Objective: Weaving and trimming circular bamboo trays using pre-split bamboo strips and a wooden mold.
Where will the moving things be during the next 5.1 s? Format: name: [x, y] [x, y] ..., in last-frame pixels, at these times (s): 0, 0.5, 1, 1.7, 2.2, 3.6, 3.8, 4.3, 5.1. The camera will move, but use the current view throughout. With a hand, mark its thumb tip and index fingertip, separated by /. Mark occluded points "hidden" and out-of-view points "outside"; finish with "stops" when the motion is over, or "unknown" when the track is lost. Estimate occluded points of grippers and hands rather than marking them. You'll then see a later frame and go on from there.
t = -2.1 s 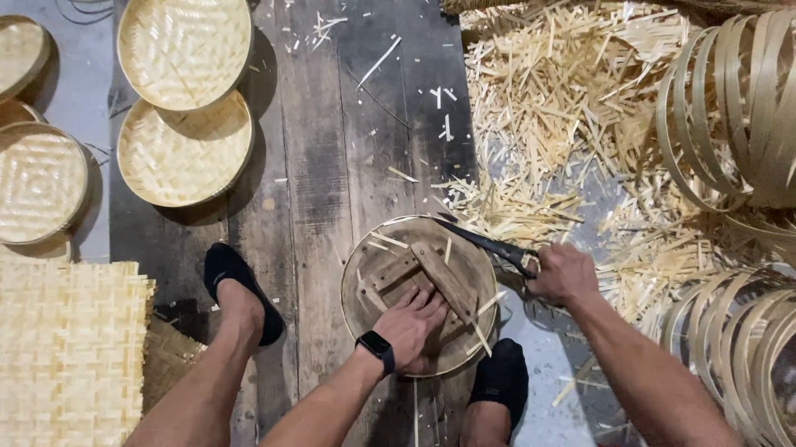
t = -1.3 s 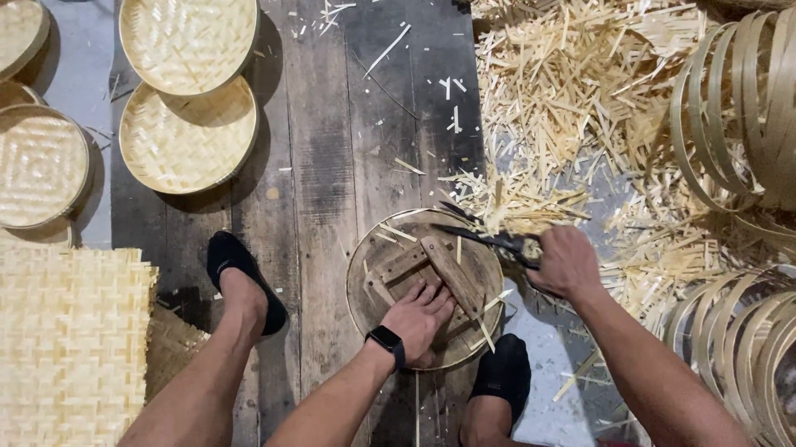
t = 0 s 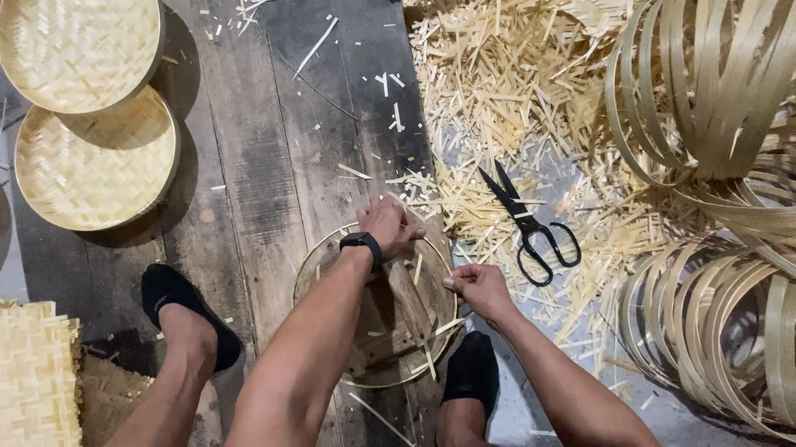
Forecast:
round wooden mold: [377, 304] [390, 307] [374, 308] [389, 280] [359, 267] [439, 249] [418, 260] hidden hidden
round woven bamboo tray: [377, 304] [389, 311] [368, 313] [365, 296] [313, 298] [68, 36] stops
woven bamboo mat: [35, 376] [35, 376] [35, 376] [35, 376] [35, 376] [9, 388] outside [371, 282] [374, 267]
left hand: [426, 234]/[406, 231] [376, 236]/[371, 223] [307, 265]/[308, 273] [359, 348]/[353, 345] [337, 319]/[310, 311] [111, 411]/[91, 408] [75, 398]/[74, 383] [355, 380]/[357, 366] [291, 293]/[285, 290]
right hand: [446, 282]/[451, 282] [450, 255]/[450, 262] [457, 302]/[459, 314] [456, 309]/[460, 308] [374, 284]/[393, 244] [505, 271]/[493, 262] [465, 302]/[460, 296] [456, 272]/[465, 273] [367, 313]/[365, 273]

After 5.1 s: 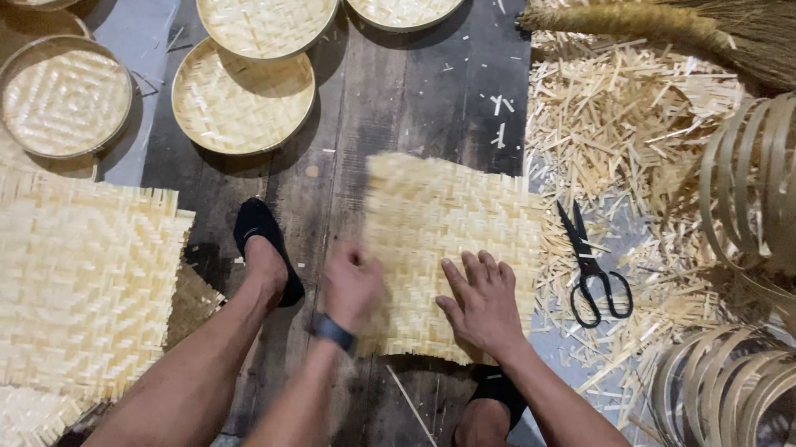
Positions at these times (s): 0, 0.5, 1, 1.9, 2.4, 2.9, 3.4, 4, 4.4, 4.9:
woven bamboo mat: [450, 258] [452, 255] [439, 261] [443, 266] [446, 240] stops
bamboo rim hoop: hidden hidden hidden outside [666, 173] [447, 231] [442, 243] [443, 237] [442, 237] [452, 248]
left hand: [371, 258]/[366, 253] [382, 256]/[367, 238] [373, 258]/[353, 249] [382, 259]/[337, 215] [488, 239]/[490, 218] [350, 225]/[357, 213] [366, 245]/[359, 245] [367, 240]/[366, 229] [367, 242]/[364, 233] [460, 183]/[458, 165]
right hand: [439, 297]/[447, 259] [448, 296]/[455, 258] outside outside outside [534, 239]/[548, 220] [520, 245]/[526, 232] [522, 239]/[529, 232] [524, 244]/[527, 241] [411, 324]/[422, 272]

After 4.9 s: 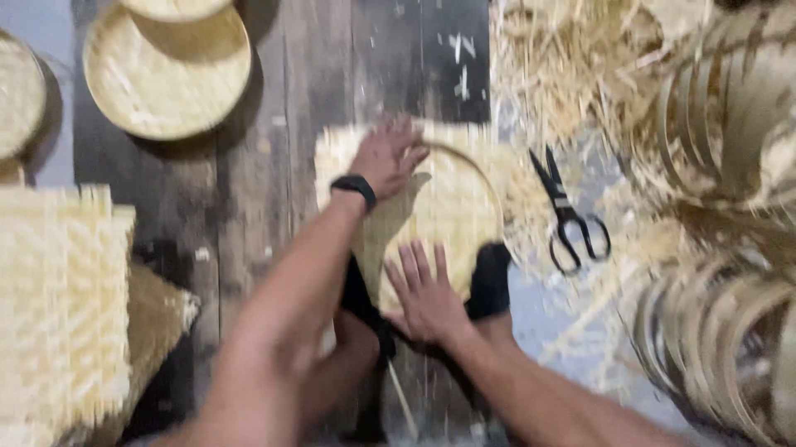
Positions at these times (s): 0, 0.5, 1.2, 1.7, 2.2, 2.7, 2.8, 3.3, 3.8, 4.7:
black scissors: [565, 212] [565, 212] [565, 212] [565, 212] [565, 212] [565, 212] [565, 212] [565, 212] [555, 225] [502, 250]
round wooden mold: hidden hidden hidden hidden hidden hidden hidden [413, 200] [410, 263] [401, 246]
woven bamboo mat: [417, 221] [423, 243] [422, 246] [425, 249] [414, 249] [406, 208] [406, 208] [415, 226] [410, 263] [401, 246]
bamboo rim hoop: [420, 226] [421, 247] [421, 249] [425, 250] [414, 249] [406, 210] [406, 210] [414, 226] [409, 263] [400, 247]
left hand: [421, 154]/[417, 134] [432, 150]/[427, 154] [424, 155]/[407, 168] [345, 142]/[349, 144] [338, 182]/[343, 206] [305, 188]/[292, 185] [310, 190]/[306, 189] [241, 203]/[280, 201] [403, 232]/[332, 218] [451, 262]/[416, 203]
right hand: [385, 313]/[390, 257] [452, 163]/[449, 148] [498, 181]/[488, 209] [395, 120]/[392, 130] [357, 169]/[385, 131] [574, 276]/[578, 266] [531, 251]/[533, 242] [578, 194]/[541, 192] [538, 249]/[559, 236] [504, 279]/[527, 276]

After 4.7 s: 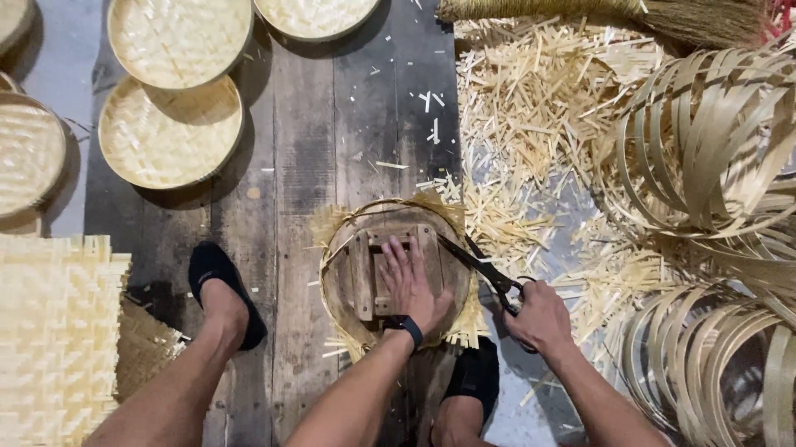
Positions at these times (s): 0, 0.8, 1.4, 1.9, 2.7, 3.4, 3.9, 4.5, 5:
black scissors: [494, 276] [495, 256] [473, 225] [493, 258] [493, 248] [470, 231] [476, 231] [492, 243] [471, 232]
left hand: [446, 289]/[408, 234] [449, 298]/[415, 236] [441, 311]/[430, 250] [421, 309]/[436, 258] [456, 289]/[405, 247] [453, 310]/[415, 256] [437, 336]/[424, 271] [393, 356]/[415, 293] [441, 278]/[392, 230]
right hand: [500, 305]/[524, 300] [507, 281]/[529, 273] [500, 256]/[522, 239] [505, 285]/[532, 277] [511, 271]/[541, 267] [491, 257]/[517, 246] [504, 251]/[520, 249] [518, 262]/[531, 257] [501, 256]/[517, 249]

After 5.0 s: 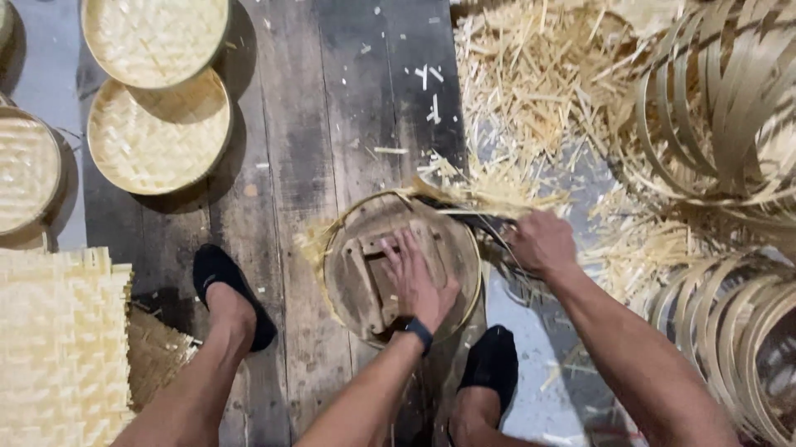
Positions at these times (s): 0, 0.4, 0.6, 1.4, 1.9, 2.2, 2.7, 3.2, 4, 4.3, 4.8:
black scissors: [480, 220] [478, 214] [507, 224] [483, 218] [484, 226] [494, 227] [492, 225] [581, 227] [571, 231] stops
round wooden mold: [400, 268] [405, 267] [410, 266] [410, 271] [411, 274] [416, 274] [419, 276] [417, 288] [418, 300] [410, 291] [414, 278]
woven bamboo mat: [400, 268] [405, 267] [409, 267] [410, 271] [410, 274] [415, 274] [418, 277] [417, 287] [422, 299] [412, 291] [413, 278]
bamboo rim hoop: [400, 268] [405, 267] [409, 267] [410, 271] [410, 274] [415, 274] [418, 277] [417, 287] [422, 299] [412, 291] [413, 278]
left hand: [451, 270]/[397, 225] [446, 291]/[413, 229] [439, 315]/[434, 245] [416, 324]/[441, 267] [461, 296]/[416, 247] [453, 312]/[430, 254] [434, 327]/[439, 274] [424, 346]/[443, 290] [470, 237]/[453, 237] [373, 230]/[362, 233] [348, 238]/[344, 246]
right hand: [513, 242]/[529, 233] [504, 241]/[525, 233] [545, 242]/[558, 236] [504, 232]/[530, 238] [507, 243]/[535, 237] [519, 257]/[548, 239] [520, 237]/[542, 231] [570, 254]/[601, 271] [485, 286]/[494, 287] [482, 309]/[492, 301] [480, 305]/[487, 301]

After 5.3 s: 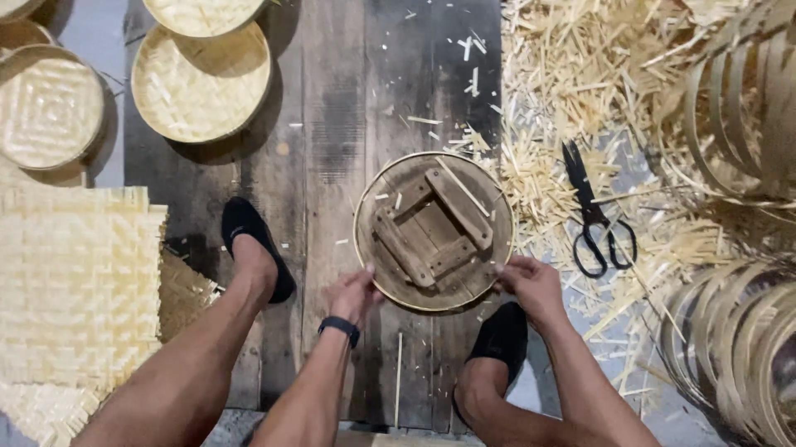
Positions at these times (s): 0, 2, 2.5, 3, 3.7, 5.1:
round wooden mold: [433, 231] [578, 277] [473, 248] [428, 238] hidden [370, 218]
woven bamboo mat: [433, 231] [349, 14] outside outside outside hidden
bamboo rim hoop: [433, 231] [349, 14] outside outside outside hidden
woven bamboo mat: [77, 288] [77, 288] [73, 302] outside [419, 218] [405, 223]
woven bamboo mat: hidden hidden hidden hidden [116, 188] [78, 321]
left hand: [373, 271]/[373, 274] [395, 139]/[374, 126] [197, 283]/[128, 265] [80, 161]/[88, 157] [76, 217]/[70, 174] [378, 262]/[378, 259]
right hand: [500, 268]/[504, 264] [634, 347]/[628, 329] [549, 236]/[518, 228] [497, 266]/[484, 265] [498, 248]/[505, 240] [433, 268]/[436, 236]

